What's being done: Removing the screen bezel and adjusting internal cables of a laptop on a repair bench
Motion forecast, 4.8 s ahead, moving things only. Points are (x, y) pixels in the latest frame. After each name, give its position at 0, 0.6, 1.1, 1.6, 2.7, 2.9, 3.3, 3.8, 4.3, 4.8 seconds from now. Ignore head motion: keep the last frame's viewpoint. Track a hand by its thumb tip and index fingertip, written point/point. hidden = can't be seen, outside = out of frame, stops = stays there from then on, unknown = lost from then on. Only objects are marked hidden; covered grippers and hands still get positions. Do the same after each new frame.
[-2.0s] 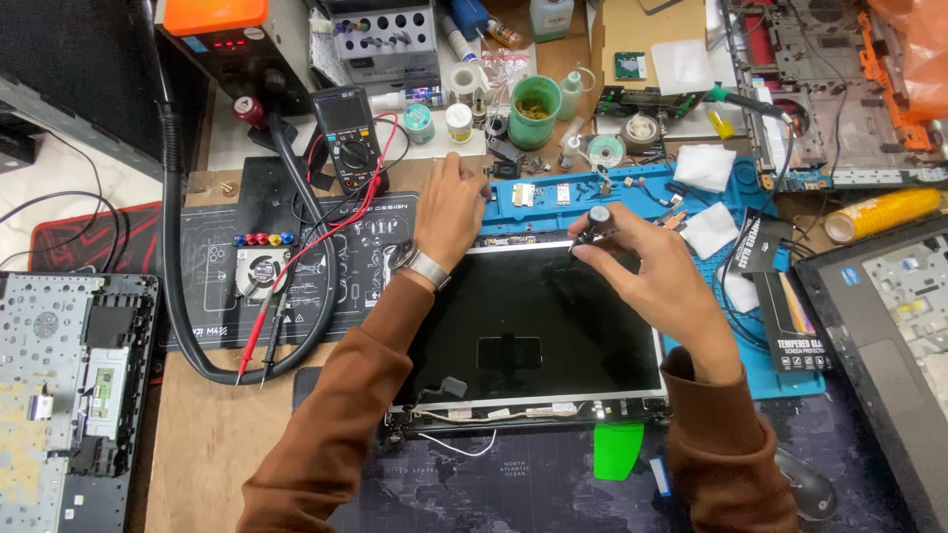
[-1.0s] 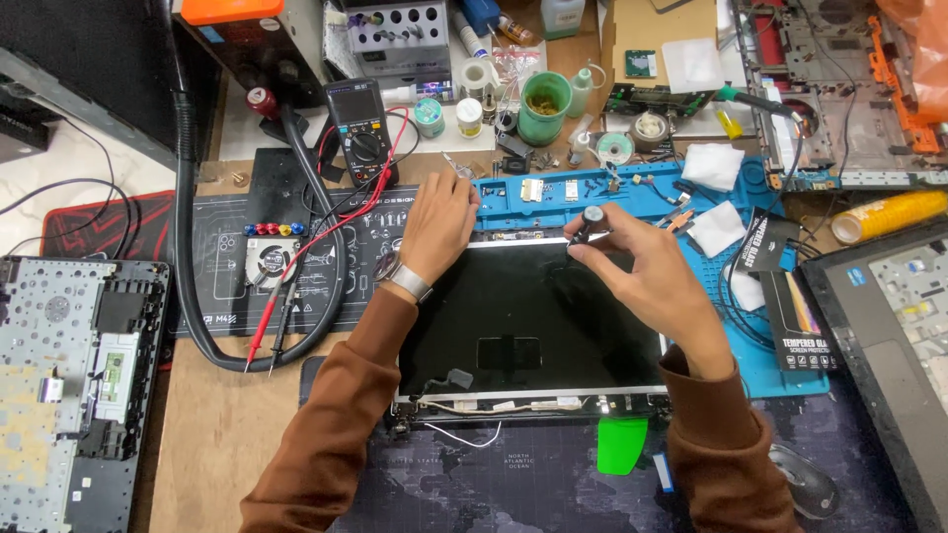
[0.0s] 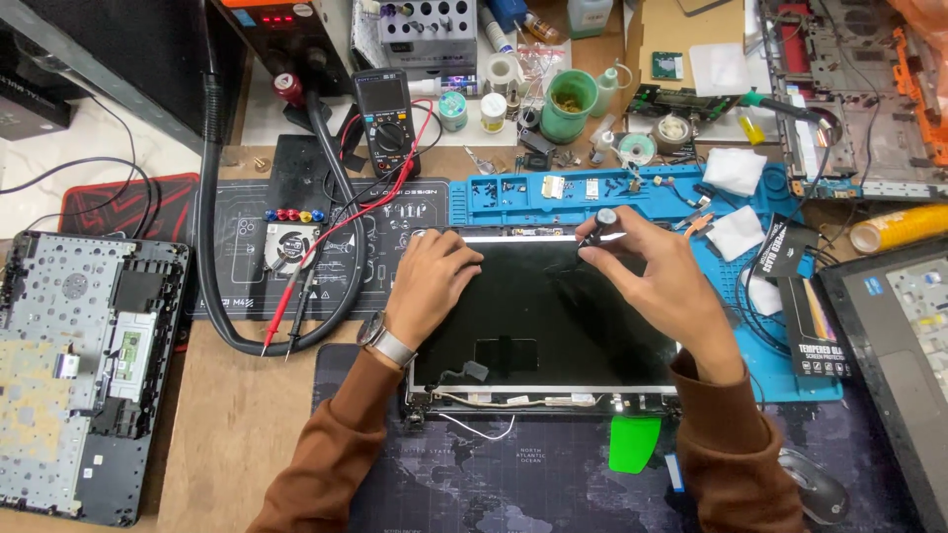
black and silver precision screwdriver: (595, 232) (555, 246) (547, 253) (508, 221) (423, 210) (417, 212) stops
left hand: (479, 267)/(476, 262) (489, 253)/(501, 255) (492, 256)/(504, 261) (425, 250)/(415, 232) (423, 263)/(421, 241) stops
right hand: (585, 253)/(579, 230) (546, 253)/(550, 235) (540, 261)/(545, 241) (503, 230)/(518, 189) (417, 219)/(426, 184) (417, 206)/(417, 182) (413, 203)/(411, 188) (418, 202)/(417, 186) (411, 204)/(420, 192) (408, 203)/(418, 192)

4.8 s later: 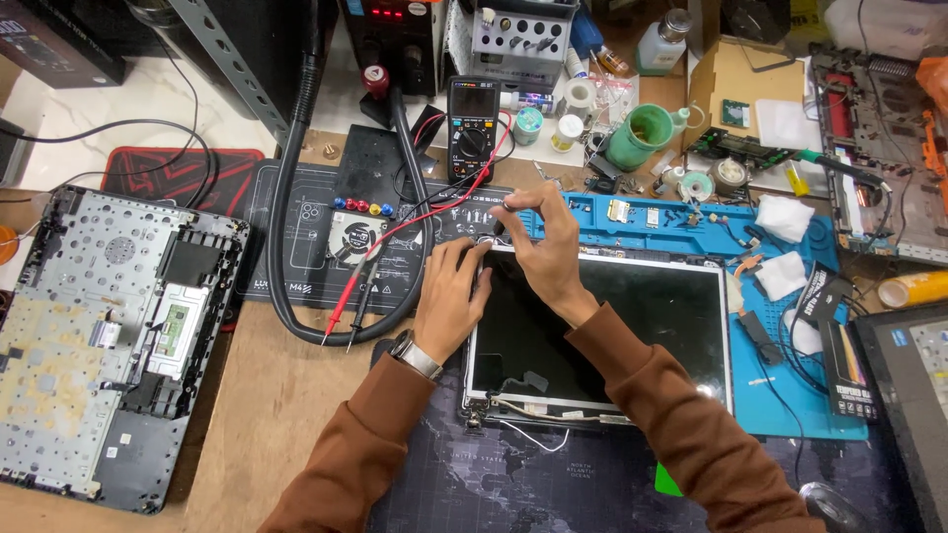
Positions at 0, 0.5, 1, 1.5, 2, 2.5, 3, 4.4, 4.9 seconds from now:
black and silver precision screwdriver: (501, 221) (494, 215) (655, 216) (691, 220) (724, 215) (714, 221) (668, 238) (765, 326) (761, 338)
left hand: (488, 269)/(489, 246) (488, 270)/(489, 247) (515, 254)/(515, 236) (567, 205)/(566, 204) (563, 209)/(562, 212) (596, 239)/(584, 227) (598, 268)/(587, 253) (499, 296)/(482, 272) (478, 259)/(479, 243)
right hand: (496, 209)/(510, 199) (487, 220)/(494, 180) (648, 220)/(708, 180) (673, 229)/(735, 186) (714, 223)/(777, 186) (700, 229)/(772, 192) (650, 247)/(723, 217) (764, 323)/(771, 313) (758, 334)/(767, 325)

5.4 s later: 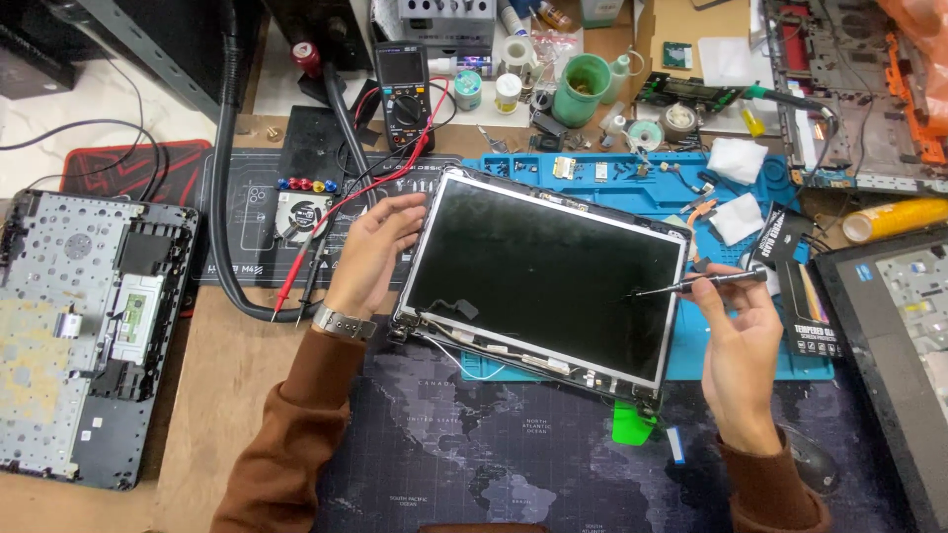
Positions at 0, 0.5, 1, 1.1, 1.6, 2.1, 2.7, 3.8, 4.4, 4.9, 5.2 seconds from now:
black and silver precision screwdriver: (702, 283) (466, 275) (406, 301) (405, 301) (412, 285) (406, 305) (410, 311) (409, 305) (400, 309) (475, 279) (526, 296)
left hand: (417, 213)/(425, 199) (397, 296)/(400, 277) (394, 297)/(403, 283) (393, 296)/(404, 283) (390, 290)/(406, 279) (402, 301)/(407, 279) (416, 309)/(410, 279) (415, 310)/(409, 281) (396, 284)/(406, 289) (409, 303)/(405, 285) (411, 300)/(400, 292)
right hand: (700, 281)/(711, 270) (462, 289)/(498, 230) (406, 312)/(414, 284) (402, 311)/(410, 284) (417, 296)/(429, 259) (407, 314)/(413, 290) (404, 326)/(412, 304) (401, 313)/(409, 301) (395, 315)/(395, 307) (479, 272)/(472, 252) (512, 310)/(518, 285)

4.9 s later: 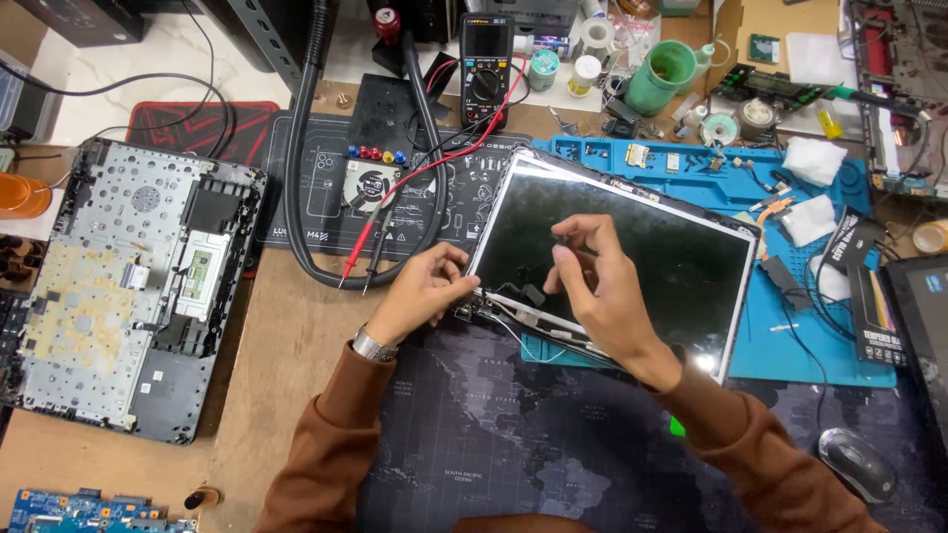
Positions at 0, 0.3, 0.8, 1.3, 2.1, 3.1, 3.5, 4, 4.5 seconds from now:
laptop screen assembly: (610, 266) (617, 272) (621, 280) (625, 303) (615, 296) stops
black and silver precision screwdriver: (561, 261) (603, 283) (766, 327) (767, 308) (740, 260) (746, 212) (765, 205) (724, 226) (716, 233)
left hand: (474, 282)/(469, 265) (477, 280)/(464, 271) (472, 271)/(460, 265) (477, 326)/(462, 324) (487, 353)/(459, 374) (577, 167)/(580, 172) (576, 167)/(583, 175) (633, 210)/(632, 215) (635, 216)/(634, 231)
right hand: (565, 254)/(561, 233) (589, 296)/(595, 272) (734, 320)/(759, 302) (735, 304)/(745, 289) (717, 259)/(718, 238) (726, 219)/(726, 198) (748, 209)/(748, 189) (744, 225)/(740, 218) (731, 236)/(731, 227)

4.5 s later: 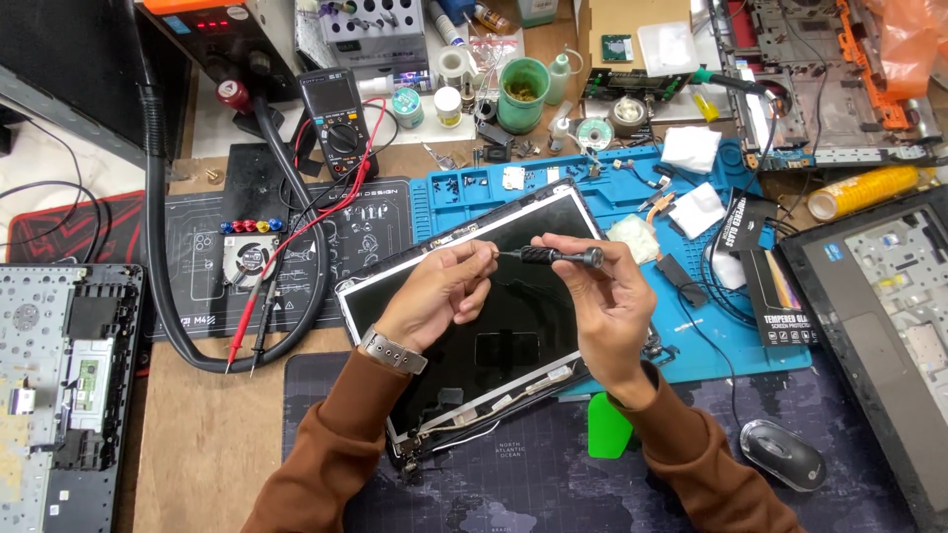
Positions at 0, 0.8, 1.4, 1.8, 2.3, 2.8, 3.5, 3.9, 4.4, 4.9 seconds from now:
black and silver precision screwdriver: (548, 256) (659, 273) (684, 335) (674, 340) (665, 343) (667, 354) (669, 345) (662, 339) (647, 321) (554, 226)
left hand: (491, 244)/(499, 256) (549, 278)/(552, 261) (610, 362)/(629, 335) (605, 358)/(624, 332) (609, 357)/(624, 333) (606, 358)/(624, 332) (603, 358)/(623, 330) (601, 359)/(622, 330) (600, 353)/(612, 321) (486, 239)/(486, 229)
right hand: (562, 257)/(562, 248) (663, 274)/(728, 245) (697, 332)/(714, 326) (680, 342)/(695, 335) (663, 343)/(678, 339) (650, 353)/(681, 358) (661, 343)/(681, 345) (657, 342)/(672, 340) (640, 313)/(652, 307) (566, 217)/(581, 207)

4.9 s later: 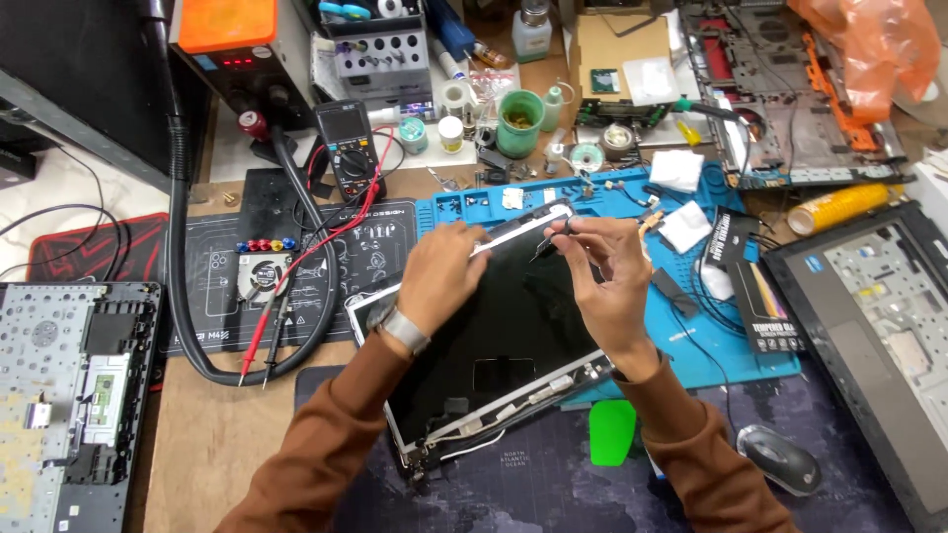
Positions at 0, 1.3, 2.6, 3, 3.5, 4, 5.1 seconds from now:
black and silver precision screwdriver: (550, 240) (572, 201) (533, 228) (533, 228) (538, 223) (604, 174) (564, 183)
left hand: (486, 256)/(486, 246) (465, 204)/(475, 192) (497, 257)/(486, 252) (491, 251)/(484, 248) (495, 257)/(487, 247) (545, 268)/(541, 233) (579, 263)/(576, 230)
right hand: (560, 231)/(574, 222) (576, 202)/(600, 183) (556, 219)/(583, 210) (558, 217)/(588, 209) (557, 214)/(586, 201) (619, 160)/(648, 143) (568, 176)/(572, 164)

